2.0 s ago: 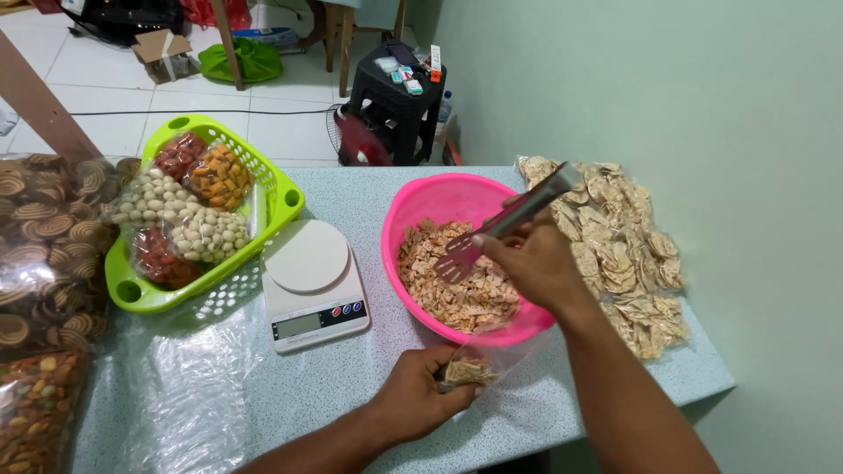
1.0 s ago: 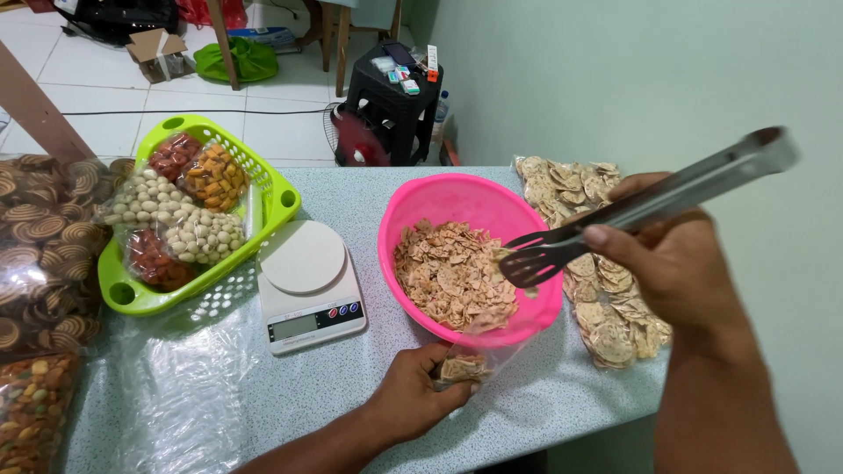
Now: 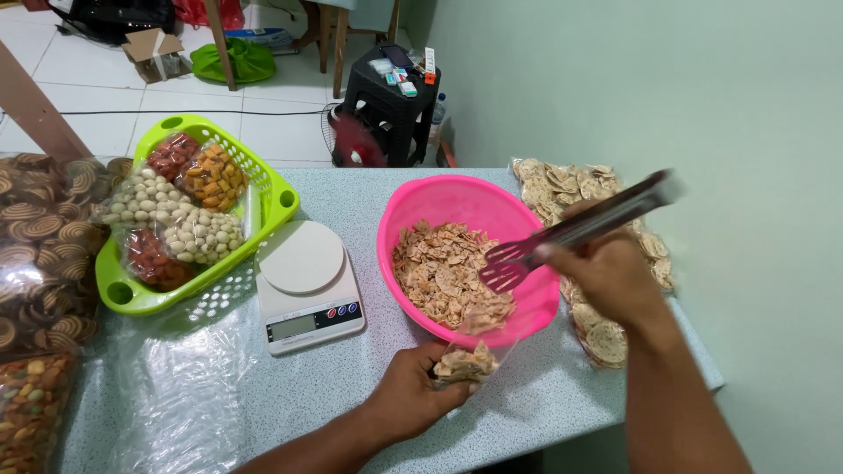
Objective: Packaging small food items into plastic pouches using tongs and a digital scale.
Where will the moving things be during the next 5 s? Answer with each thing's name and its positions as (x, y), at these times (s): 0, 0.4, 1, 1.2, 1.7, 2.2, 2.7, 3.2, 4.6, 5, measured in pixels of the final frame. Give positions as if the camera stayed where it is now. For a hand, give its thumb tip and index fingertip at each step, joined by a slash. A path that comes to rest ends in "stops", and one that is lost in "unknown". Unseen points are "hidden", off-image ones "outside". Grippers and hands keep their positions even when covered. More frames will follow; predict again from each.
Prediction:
metal tongs: (577, 229) (499, 259) (668, 218) (651, 233) (632, 328) (618, 361) (606, 370) (601, 370) (574, 375) (592, 381)
small clear plastic pouch of chips: (469, 359) (469, 357) (468, 357) (468, 358) (467, 368) (473, 378) (325, 332) (307, 270) (304, 265) (335, 286)
left hand: (474, 390)/(480, 364) (475, 389)/(478, 364) (472, 387)/(479, 359) (473, 388)/(480, 360) (477, 399)/(483, 372) (493, 388)/(498, 366) (311, 302)/(316, 312) (267, 275)/(257, 269) (243, 317)/(220, 309) (277, 288)/(281, 290)
right hand: (538, 252)/(552, 223) (469, 283)/(468, 296) (623, 250)/(641, 205) (588, 285)/(603, 222) (610, 318)/(635, 310) (625, 368)/(620, 347) (615, 375)/(608, 351) (607, 374)/(598, 350) (577, 371)/(557, 356) (619, 385)/(589, 355)

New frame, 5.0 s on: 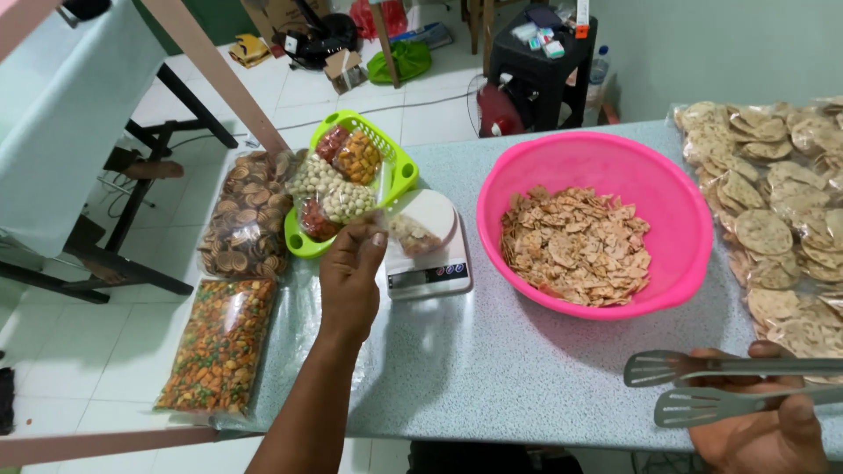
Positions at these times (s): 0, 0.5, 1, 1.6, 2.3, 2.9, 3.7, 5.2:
metal tongs: (751, 384) (754, 384) (756, 385) (756, 380) (611, 363) (786, 403) (595, 397) (674, 183)
small clear plastic pouch of chips: (408, 233) (445, 365) (445, 365) (445, 365) (459, 416) (507, 386) (482, 389) (491, 349)
left hand: (379, 238)/(382, 240) (429, 304)/(439, 270) (434, 308)/(440, 269) (476, 356)/(477, 292) (530, 446)/(535, 356) (543, 407)/(548, 357) (535, 394)/(541, 351) (526, 377)/(531, 344)
right hand: (795, 397)/(752, 351) (792, 397)/(750, 351) (796, 399)/(749, 350) (675, 423)/(698, 403) (558, 395)/(572, 375) (639, 397)/(697, 386) (566, 398)/(568, 358) (627, 195)/(646, 198)

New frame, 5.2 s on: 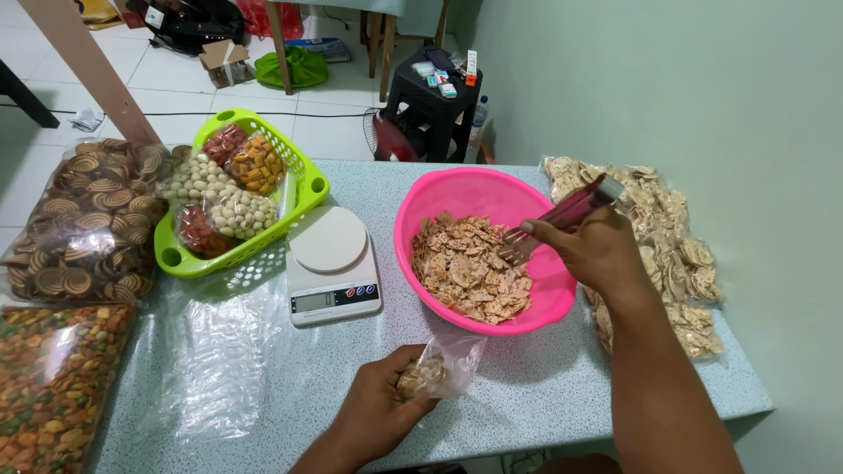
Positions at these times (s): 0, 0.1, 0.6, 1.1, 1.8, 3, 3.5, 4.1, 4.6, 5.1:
metal tongs: (560, 219) (556, 221) (569, 215) (541, 231) (602, 214) (525, 226) (518, 238) (613, 210) (593, 216) (533, 235)
right hand: (527, 226)/(538, 229) (519, 231)/(533, 234) (530, 239)/(540, 232) (510, 255)/(536, 244) (564, 222)/(577, 223) (493, 238)/(523, 231) (489, 257)/(514, 258) (556, 230)/(572, 209) (540, 236)/(556, 223) (506, 248)/(533, 232)

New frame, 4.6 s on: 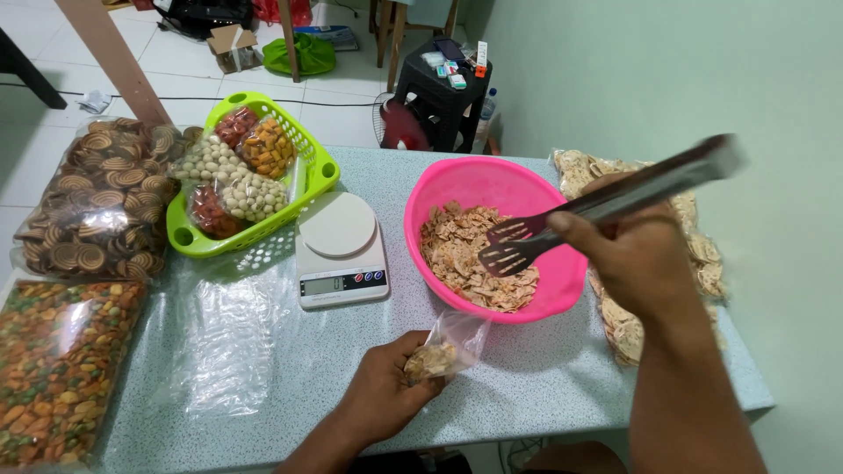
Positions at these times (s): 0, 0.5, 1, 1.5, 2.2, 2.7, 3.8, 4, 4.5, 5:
metal tongs: (606, 207) (543, 226) (605, 210) (615, 225) (529, 221) (591, 200) (625, 376) (602, 373) (589, 368) (587, 370)
small clear plastic pouch of chips: (443, 353) (442, 352) (444, 353) (440, 353) (443, 351) (444, 351) (408, 336) (396, 337) (339, 240) (327, 230)
left hand: (446, 378)/(450, 355) (448, 380)/(450, 352) (449, 378)/(449, 360) (447, 380)/(450, 354) (447, 378)/(448, 356) (447, 379)/(450, 353) (426, 348)/(426, 328) (397, 322)/(400, 322) (309, 229)/(319, 236) (296, 242)/(285, 242)
right hand: (552, 226)/(568, 214) (515, 239)/(542, 224) (558, 222)/(568, 225) (552, 259)/(570, 213) (499, 238)/(534, 220) (555, 212)/(574, 209) (657, 377)/(618, 341) (624, 372)/(599, 347) (593, 368)/(584, 345) (590, 373)/(580, 346)

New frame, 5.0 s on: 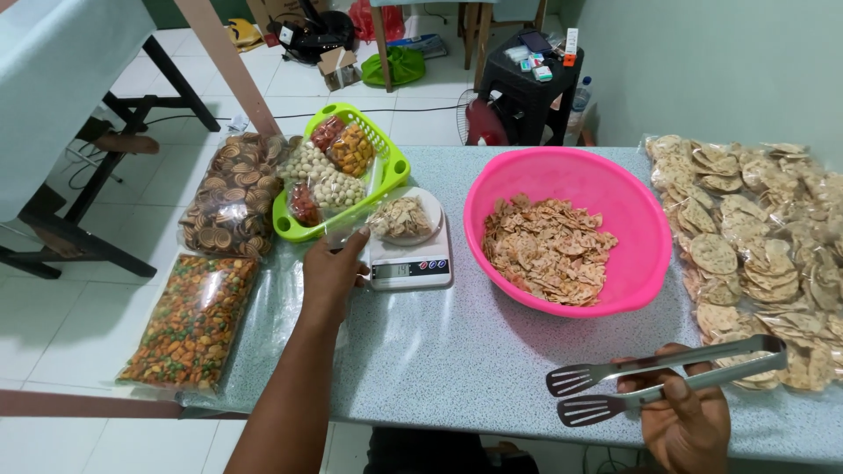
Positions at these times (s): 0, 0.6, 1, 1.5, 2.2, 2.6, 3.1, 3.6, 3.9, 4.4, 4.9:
metal tongs: (665, 378) (663, 377) (662, 380) (671, 382) (629, 224) (598, 224) (708, 233) (546, 336) (555, 327) (586, 360) (565, 406)
small clear plastic pouch of chips: (394, 220) (391, 221) (389, 223) (473, 308) (481, 300) (482, 319) (504, 335) (491, 333) (491, 334) (494, 333) (492, 322)
left hand: (366, 230)/(359, 231) (362, 234)/(360, 236) (368, 229)/(369, 230) (457, 275)/(462, 278) (493, 336)/(475, 288) (489, 351)/(486, 309) (495, 354)/(511, 326) (494, 360)/(506, 324) (504, 372)/(503, 344) (504, 369)/(505, 335) (499, 352)/(498, 317)
right hand: (667, 382)/(660, 351) (664, 380)/(657, 352) (667, 383)/(658, 350) (690, 380)/(670, 350) (582, 240)/(634, 221) (565, 231)/(596, 228) (630, 231)/(639, 210) (567, 327)/(539, 304) (559, 315)/(558, 296) (559, 328)/(546, 294) (536, 364)/(542, 359)

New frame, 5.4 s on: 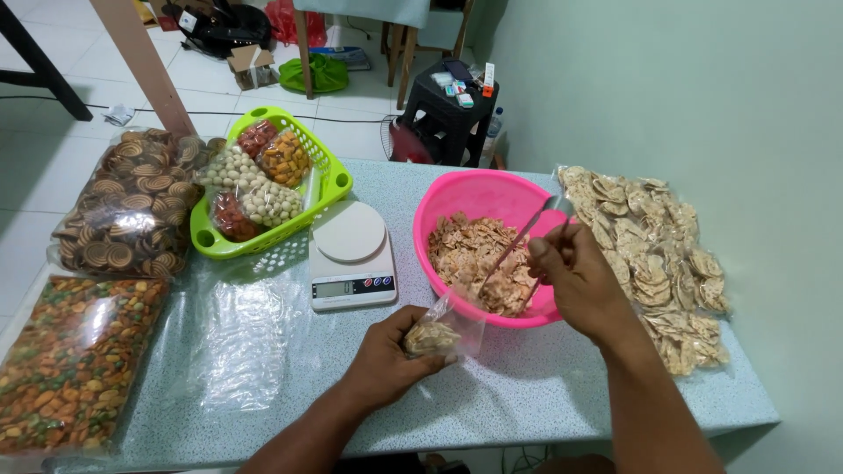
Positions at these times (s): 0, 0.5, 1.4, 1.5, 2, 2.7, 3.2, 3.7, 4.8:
metal tongs: (524, 253) (547, 255) (549, 253) (551, 257) (568, 239) (573, 177) (535, 151) (640, 379) (599, 386)
small clear plastic pouch of chips: (440, 332) (440, 329) (439, 326) (441, 326) (442, 325) (439, 325) (433, 320) (415, 315) (355, 228)
left hand: (450, 363)/(443, 330) (450, 360)/(444, 326) (450, 356)/(445, 326) (450, 356)/(445, 324) (451, 355)/(445, 325) (449, 352)/(440, 320) (445, 348)/(433, 313) (428, 317)/(430, 309) (325, 225)/(319, 235)
right hand: (539, 238)/(539, 245) (533, 286)/(527, 251) (522, 275)/(537, 238) (528, 288)/(536, 239) (537, 263)/(544, 251) (525, 221)/(545, 189) (487, 185)/(516, 157) (656, 378)/(639, 353) (591, 388)/(591, 363)

